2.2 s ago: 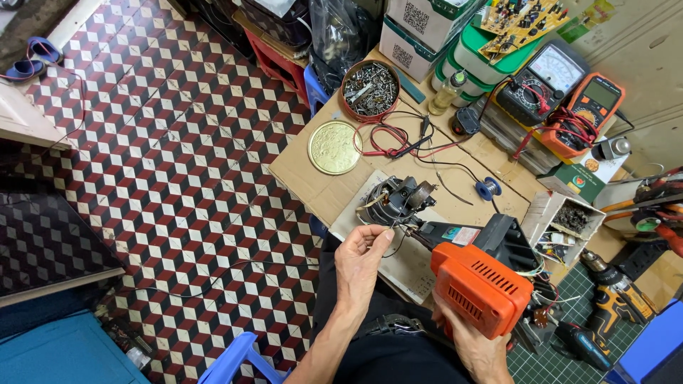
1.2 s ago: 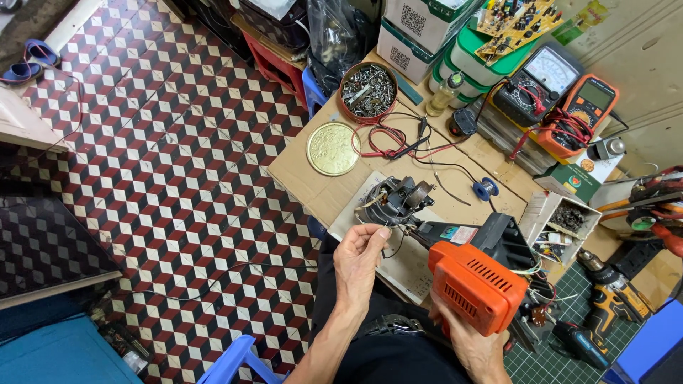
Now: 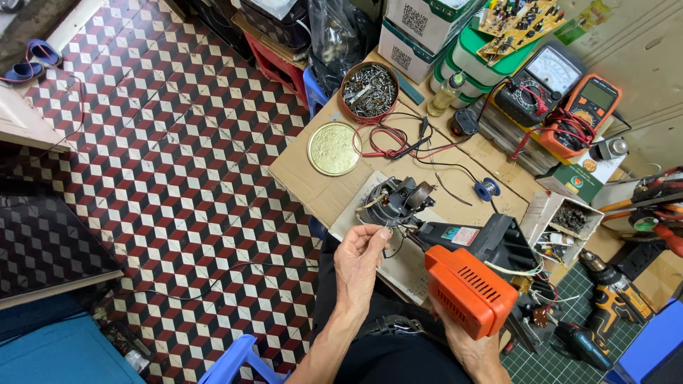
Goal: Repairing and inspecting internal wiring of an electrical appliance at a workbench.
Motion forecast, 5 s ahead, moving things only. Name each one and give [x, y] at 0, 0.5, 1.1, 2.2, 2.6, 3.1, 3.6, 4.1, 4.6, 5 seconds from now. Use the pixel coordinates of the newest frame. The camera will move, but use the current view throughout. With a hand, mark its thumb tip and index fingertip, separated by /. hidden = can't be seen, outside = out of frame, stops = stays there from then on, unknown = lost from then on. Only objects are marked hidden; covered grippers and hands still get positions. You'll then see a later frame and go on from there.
orange soldering gun: [470, 289] [470, 290] [472, 291] [471, 292] [470, 292] [510, 324] [588, 330] [655, 335] [602, 313] [579, 309]
black fan body with motor and wiring: [470, 237] [470, 237] [469, 237] [471, 238] [471, 239] [472, 238] [479, 251] [469, 249] [450, 249] [458, 252]
left hand: [386, 232]/[384, 233] [385, 232]/[384, 232] [383, 232]/[382, 232] [385, 233]/[384, 233] [384, 234]/[383, 234] [383, 232]/[382, 232] [376, 235]/[374, 232] [371, 233]/[368, 228] [355, 235]/[350, 233] [354, 232]/[349, 229]
right hand: [434, 298]/[438, 289] [435, 297]/[437, 294] [439, 303]/[441, 289] [436, 302]/[438, 298] [435, 302]/[437, 299] [443, 329]/[453, 313] unknown

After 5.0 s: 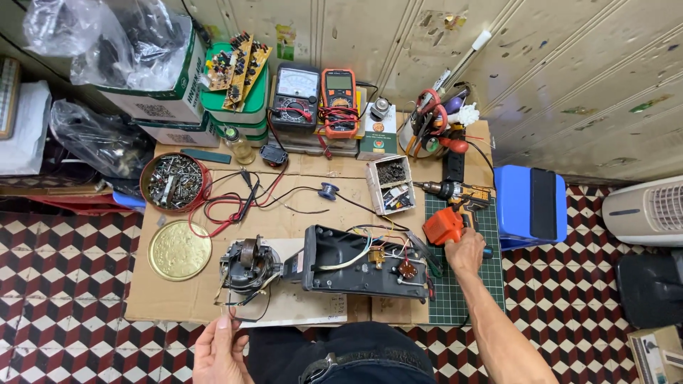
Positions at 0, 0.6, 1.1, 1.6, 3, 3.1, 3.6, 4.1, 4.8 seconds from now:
orange soldering gun: [444, 226] [433, 237] stops
black fan body with motor and wiring: [326, 262] [307, 267] [276, 270] [306, 261] stops
left hand: [223, 323]/[220, 322] [204, 332]/[204, 327] [210, 340]/[208, 329] [227, 280]/[247, 280] [241, 275]/[250, 280] [231, 279]/[245, 284] [236, 302]/[248, 294] [231, 291]/[252, 293] [240, 308]/[253, 294]
right hand: [450, 240]/[465, 230] [363, 308]/[357, 305] [257, 326]/[251, 317] [234, 316]/[248, 298] [262, 304]/[258, 306] [248, 308]/[251, 302] [239, 316]/[243, 308] [241, 314]/[244, 304] [251, 310]/[251, 297]

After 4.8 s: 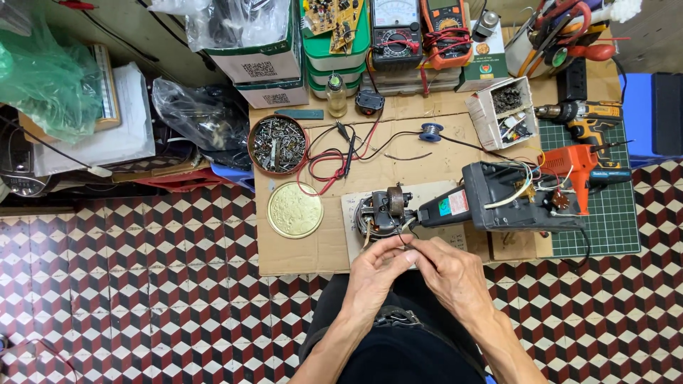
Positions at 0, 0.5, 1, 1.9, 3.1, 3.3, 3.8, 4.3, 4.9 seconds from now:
left hand: [408, 251]/[408, 238] [406, 236]/[404, 236] [407, 243]/[411, 237] [401, 238]/[403, 238] [395, 235]/[395, 237] [392, 234]/[393, 236] [386, 230]/[395, 232] [389, 233]/[390, 235] [365, 225]/[386, 223]
right hand: [416, 253]/[412, 240] [420, 271]/[422, 265] [421, 271]/[421, 262] [425, 273]/[423, 262] [445, 230]/[443, 229] [447, 229]/[448, 232] [462, 266]/[459, 254] [444, 268]/[439, 256] [455, 273]/[451, 258]

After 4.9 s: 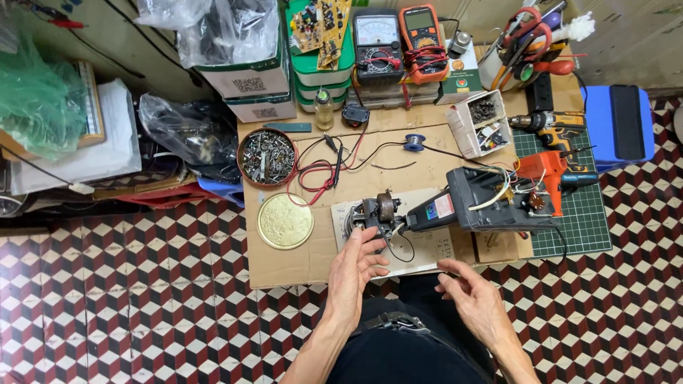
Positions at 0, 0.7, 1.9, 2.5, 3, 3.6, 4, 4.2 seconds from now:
black fan body with motor and wiring: [456, 204] [454, 212] [478, 218] [474, 209] [474, 213] [479, 217] [493, 212] [493, 210]
left hand: [357, 235]/[376, 233] [403, 270]/[389, 255] [442, 264]/[458, 275] [541, 221]/[537, 201] [528, 212]/[525, 210] [534, 216]/[526, 211] [576, 193]/[565, 186] [570, 188]/[554, 183]
right hand: [443, 279]/[439, 265] [463, 280]/[451, 267] [544, 224]/[526, 206] [530, 214]/[540, 209] [557, 210]/[560, 196] [612, 184]/[597, 177] [635, 153]/[604, 155] [662, 139]/[632, 145]

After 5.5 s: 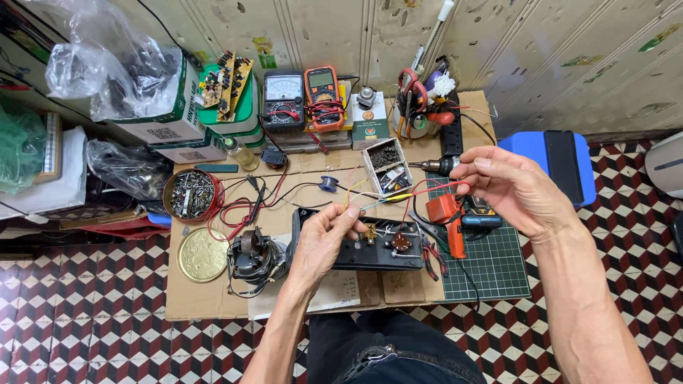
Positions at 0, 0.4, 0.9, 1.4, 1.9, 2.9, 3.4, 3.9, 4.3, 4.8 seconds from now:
black fan body with motor and wiring: [336, 243] [336, 243] [335, 245] [335, 246] [333, 245] [325, 240] [320, 244] [60, 181] stops
left hand: [354, 211]/[362, 217] [351, 210]/[360, 218] [335, 203]/[355, 212] [335, 205]/[355, 215] [333, 204]/[353, 212] [434, 234]/[422, 208] [416, 221]/[415, 216] [257, 227]/[280, 222] [113, 153]/[111, 152] [94, 122]/[89, 104]
right hand: [484, 161]/[466, 156] [486, 157]/[468, 152] [483, 156]/[467, 152] [482, 156]/[466, 152] [477, 158]/[463, 154] [458, 174]/[455, 161] [446, 182]/[436, 171] [407, 185]/[406, 201] [284, 188]/[287, 191] [83, 59]/[112, 50]

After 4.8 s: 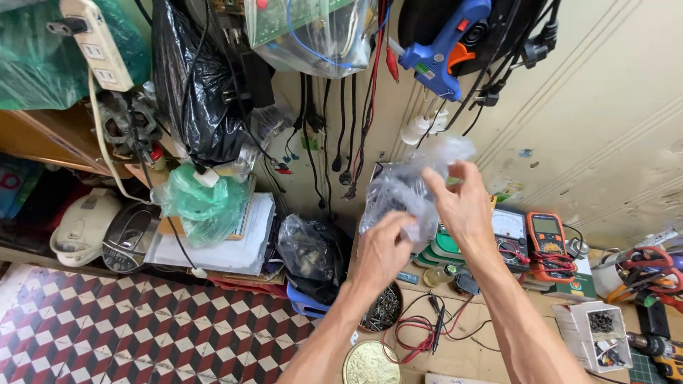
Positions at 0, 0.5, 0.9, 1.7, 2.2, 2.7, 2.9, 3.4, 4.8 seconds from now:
green and white box holding a clear plastic bag: [408, 203] [413, 210] [403, 213] [403, 202] [393, 207] [371, 325] [374, 322] [401, 316] [397, 319]
small clear plastic bag of parts: hidden hidden hidden hidden hidden [391, 218] [391, 218] [391, 218] [402, 208]
left hand: [405, 235]/[409, 217] [374, 209]/[365, 191] [395, 207]/[395, 197] [371, 202]/[367, 208] [368, 229]/[368, 218] unknown
right hand: [434, 178]/[449, 173] [439, 222]/[451, 193] [402, 251]/[407, 227] [436, 229]/[442, 227] [436, 240]/[436, 253] [407, 353]/[411, 352] [411, 350]/[414, 343] [386, 233]/[386, 211] [406, 232]/[416, 202]

